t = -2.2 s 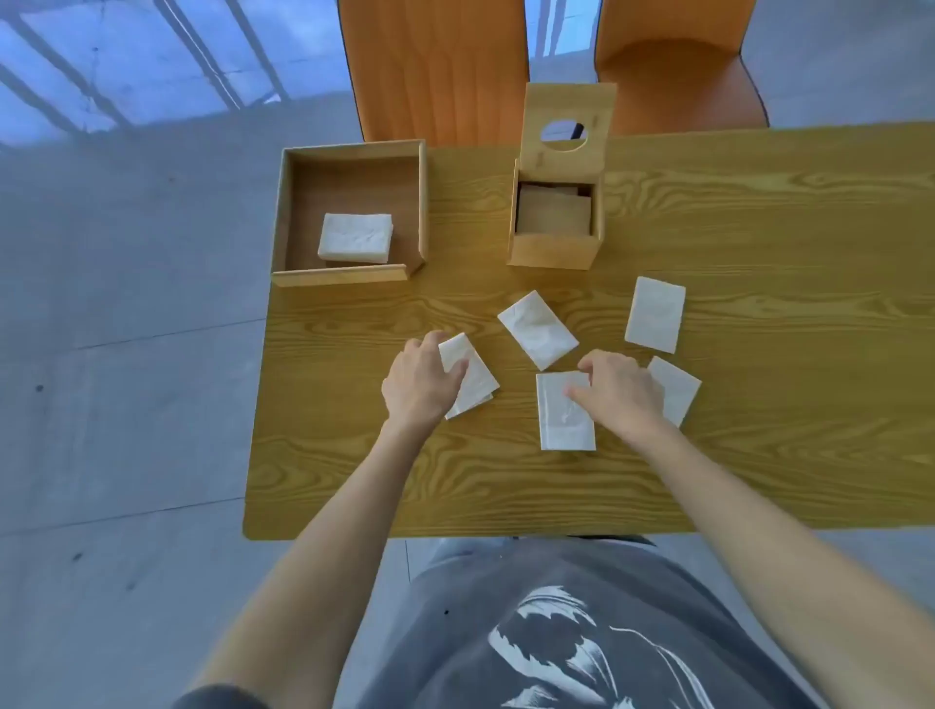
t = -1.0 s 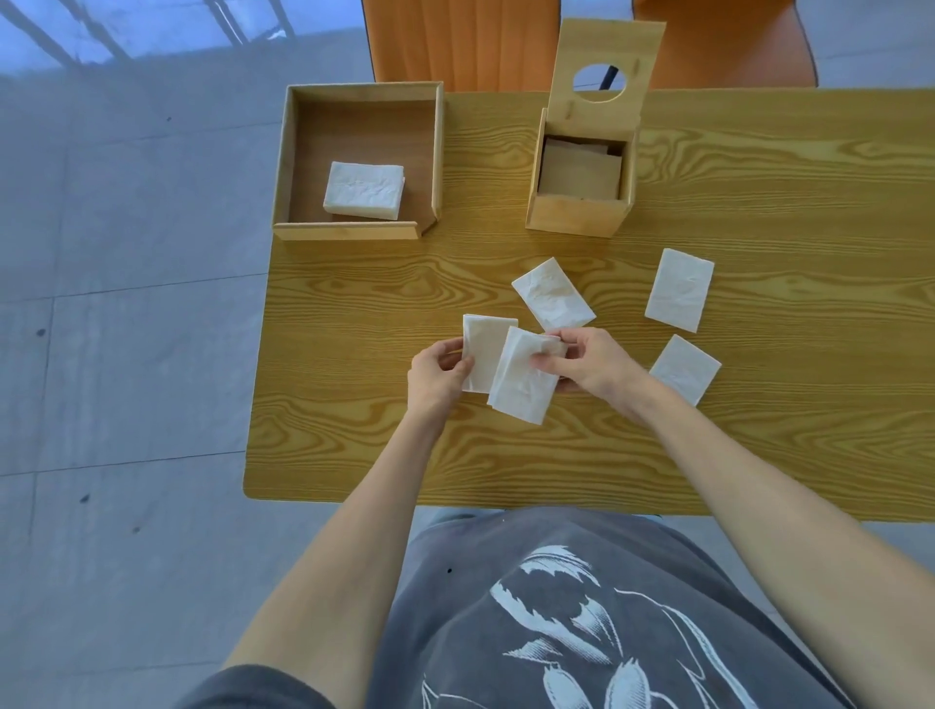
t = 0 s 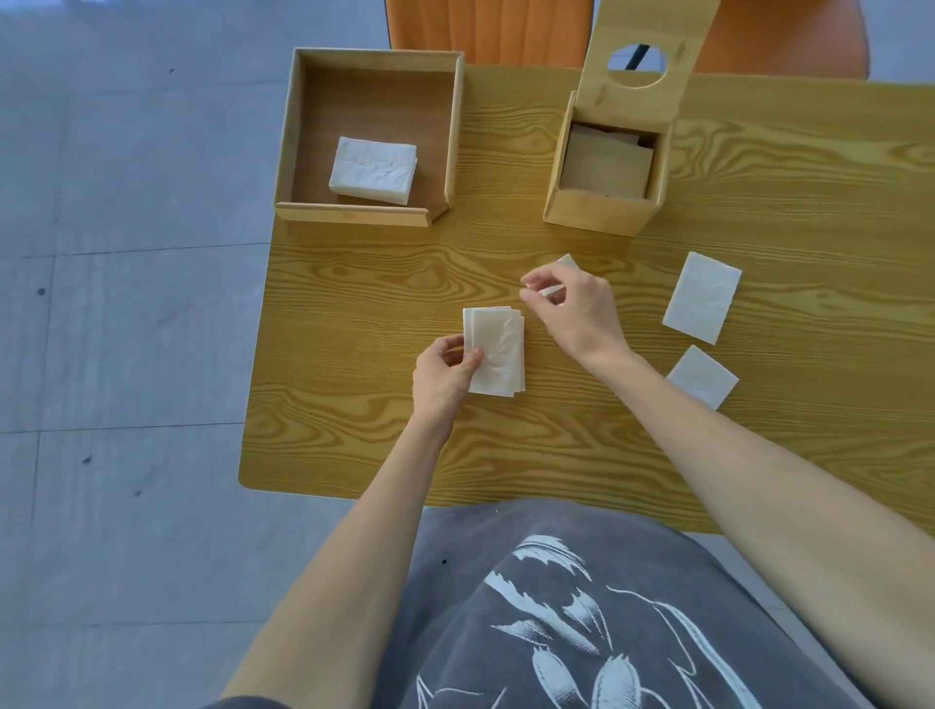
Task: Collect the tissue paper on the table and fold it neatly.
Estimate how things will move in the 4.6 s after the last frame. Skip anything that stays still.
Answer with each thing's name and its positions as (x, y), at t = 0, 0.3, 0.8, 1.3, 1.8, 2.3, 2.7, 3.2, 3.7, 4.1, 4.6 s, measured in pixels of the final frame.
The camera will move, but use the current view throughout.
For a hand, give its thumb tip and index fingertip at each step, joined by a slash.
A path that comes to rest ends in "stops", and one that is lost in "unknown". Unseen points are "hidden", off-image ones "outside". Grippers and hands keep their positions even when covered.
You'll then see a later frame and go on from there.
folded white tissue: (494, 351) (493, 349) (500, 350) (500, 352) (488, 359) (499, 354) (500, 353) (544, 360) (592, 367) stops
folded white tissue: (561, 278) (560, 298) (563, 304) (577, 304) (507, 351) hidden hidden hidden hidden hidden hidden
folded white tissue: (703, 379) (703, 379) (703, 379) (703, 379) (703, 379) (703, 379) (703, 379) (703, 379) (700, 397) (692, 394) (700, 385)
left hand: (480, 349)/(472, 340) (478, 348)/(469, 340) (489, 352)/(474, 339) (488, 355)/(475, 346) (470, 347)/(483, 352) (487, 356)/(476, 351) (486, 357)/(481, 351) (534, 366)/(519, 350) (587, 376)/(569, 351) (583, 366)/(571, 350) (576, 359)/(567, 349)
right hand: (523, 291)/(525, 285) (577, 271)/(575, 269) (571, 307)/(603, 294) (582, 307)/(588, 309) (513, 352)/(520, 351) (487, 377)/(521, 337) (493, 371)/(544, 330) (613, 359)/(613, 360) (702, 394)/(741, 403) (692, 382)/(709, 396) (705, 375)/(720, 374)

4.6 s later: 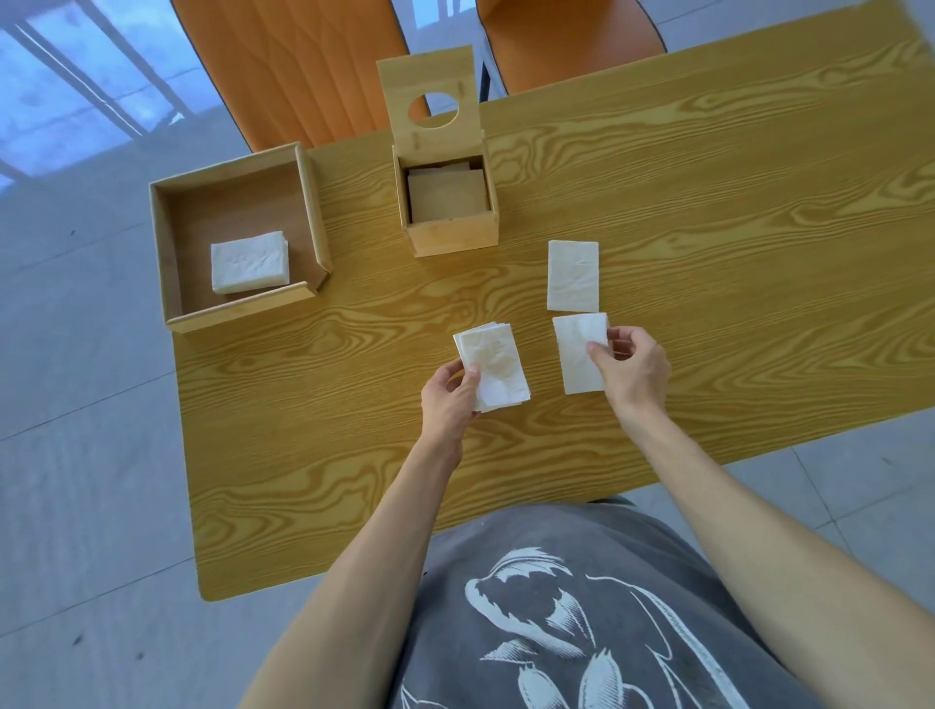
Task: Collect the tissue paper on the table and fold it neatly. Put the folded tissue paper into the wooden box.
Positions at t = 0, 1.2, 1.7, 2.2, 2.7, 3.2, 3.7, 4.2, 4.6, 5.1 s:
folded white tissue: (492, 365) (488, 351) (485, 327) (481, 323) (476, 348) (471, 372) (465, 359) (468, 328) (470, 350) (473, 342)
folded white tissue: (581, 352) (488, 345) hidden hidden hidden hidden hidden hidden hidden hidden
folded white tissue: (573, 275) (573, 275) (573, 275) (570, 276) (530, 297) (477, 369) hidden hidden hidden hidden
left hand: (475, 367)/(469, 360) (479, 353)/(466, 347) (473, 329)/(461, 324) (469, 324)/(458, 321) (456, 348)/(453, 346) (436, 363)/(456, 370) (464, 368)/(456, 357) (455, 354)/(439, 330) (453, 377)/(445, 339) (453, 357)/(455, 341)
right hand: (590, 342)/(605, 336) (499, 333)/(519, 321) (578, 262)/(599, 262) (575, 274)/(591, 279) (533, 302)/(547, 295) (481, 374)/(493, 357) (477, 364)/(499, 331) (492, 349)/(497, 330) (493, 361)/(487, 333) (497, 343)/(491, 329)

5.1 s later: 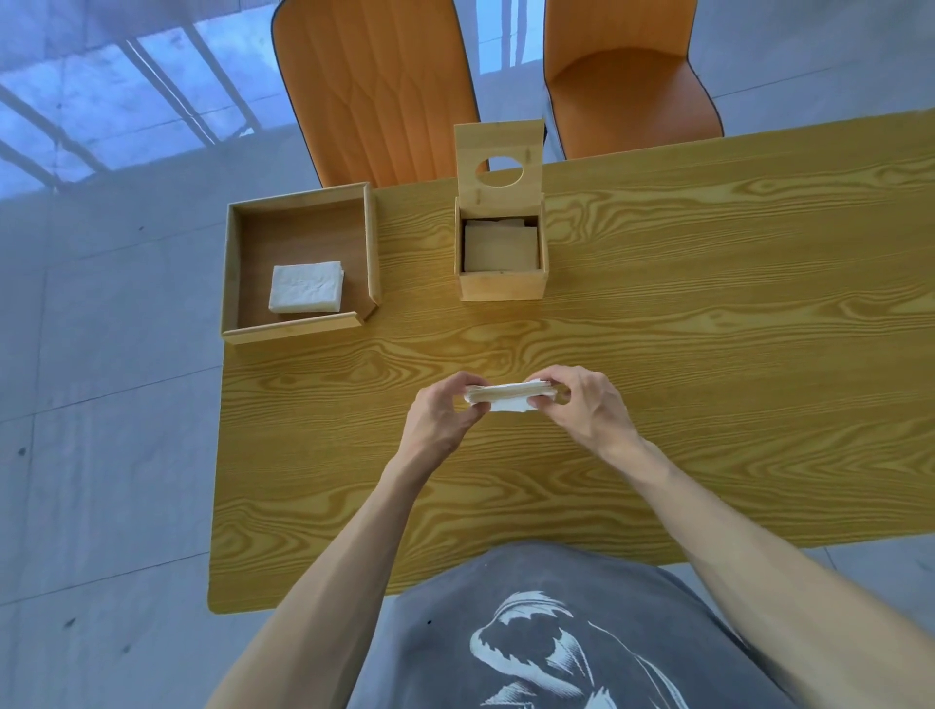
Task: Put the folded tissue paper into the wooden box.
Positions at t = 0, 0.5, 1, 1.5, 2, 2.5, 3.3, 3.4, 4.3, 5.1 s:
folded white tissue: (510, 395) (500, 242) (504, 234) (502, 242) (499, 245) (475, 242) stops
left hand: (488, 406)/(492, 391) (476, 249)/(468, 227) (473, 229)/(465, 220) (468, 222)/(459, 230) (466, 226)/(447, 213) (412, 233)/(410, 245) (270, 276)/(263, 266) (267, 274)/(258, 267) (282, 289)/(286, 281) (283, 302)/(286, 291)
right hand: (532, 398)/(528, 384) (524, 248)/(532, 225) (527, 237)/(536, 216) (521, 219)/(532, 229) (521, 228)/(530, 221) (470, 213)/(474, 218) (325, 279)/(349, 278) (327, 277)/(348, 280) (320, 293)/(324, 247) (329, 286)/(324, 270)

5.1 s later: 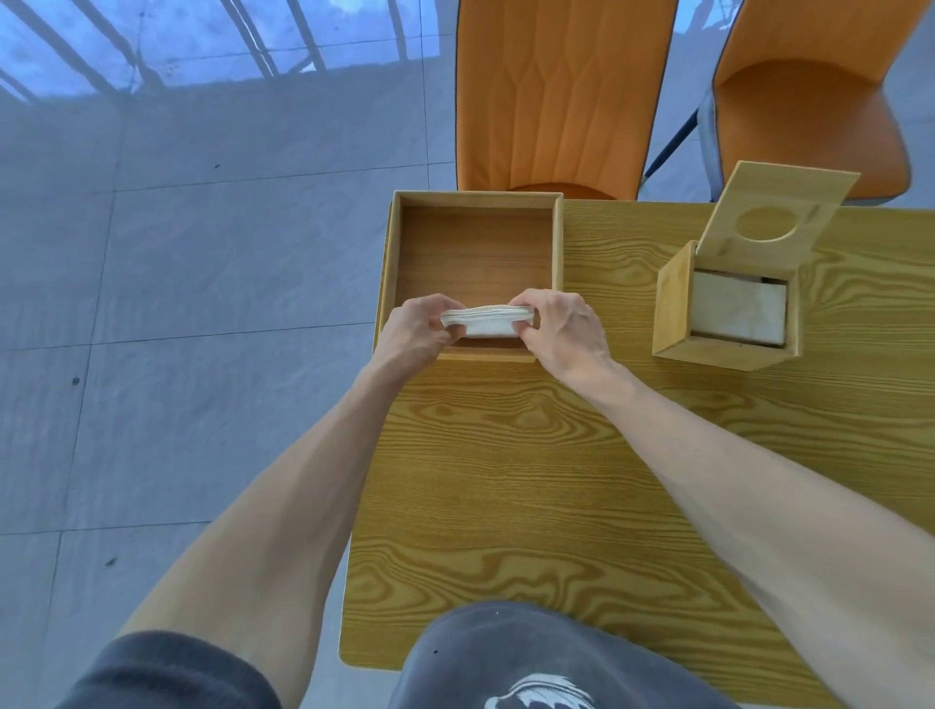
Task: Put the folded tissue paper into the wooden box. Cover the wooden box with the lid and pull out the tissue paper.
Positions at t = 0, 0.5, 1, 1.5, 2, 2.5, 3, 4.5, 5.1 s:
stack of white tissues: (488, 319) (589, 329) (759, 333) (810, 306) (799, 308) (799, 306) (806, 310) stops
wooden lid with oval hole: (771, 221) (771, 221) (771, 221) (771, 221) (771, 221) (771, 221) (773, 221) (773, 278) (762, 297)
left hand: (464, 327)/(469, 313) (554, 321)/(537, 300) (701, 305)/(685, 300) (740, 263)/(715, 264) (724, 266)/(698, 272) (718, 270)/(685, 254) (712, 281)/(709, 217) (737, 275)/(700, 275) (724, 312)/(689, 292)
right hand: (521, 317)/(515, 296) (619, 325)/(618, 301) (764, 330)/(768, 310) (814, 285)/(810, 277) (795, 278)/(787, 279) (784, 284)/(805, 258) (788, 283)/(830, 221) (833, 282)/(814, 277) (806, 314)/(813, 293)

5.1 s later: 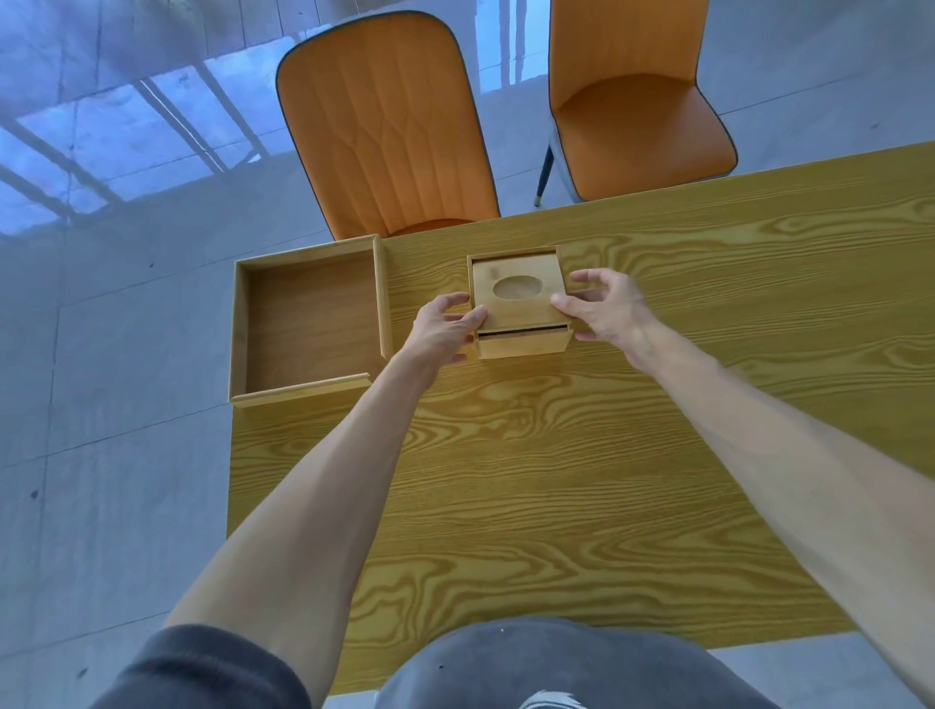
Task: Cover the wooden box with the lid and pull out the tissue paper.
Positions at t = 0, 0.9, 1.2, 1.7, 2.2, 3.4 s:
right hand: (551, 297)/(568, 277) (519, 284)/(518, 275) (498, 292)/(501, 282) (518, 283)/(521, 285) (515, 286)/(520, 276) (531, 260)/(531, 262)

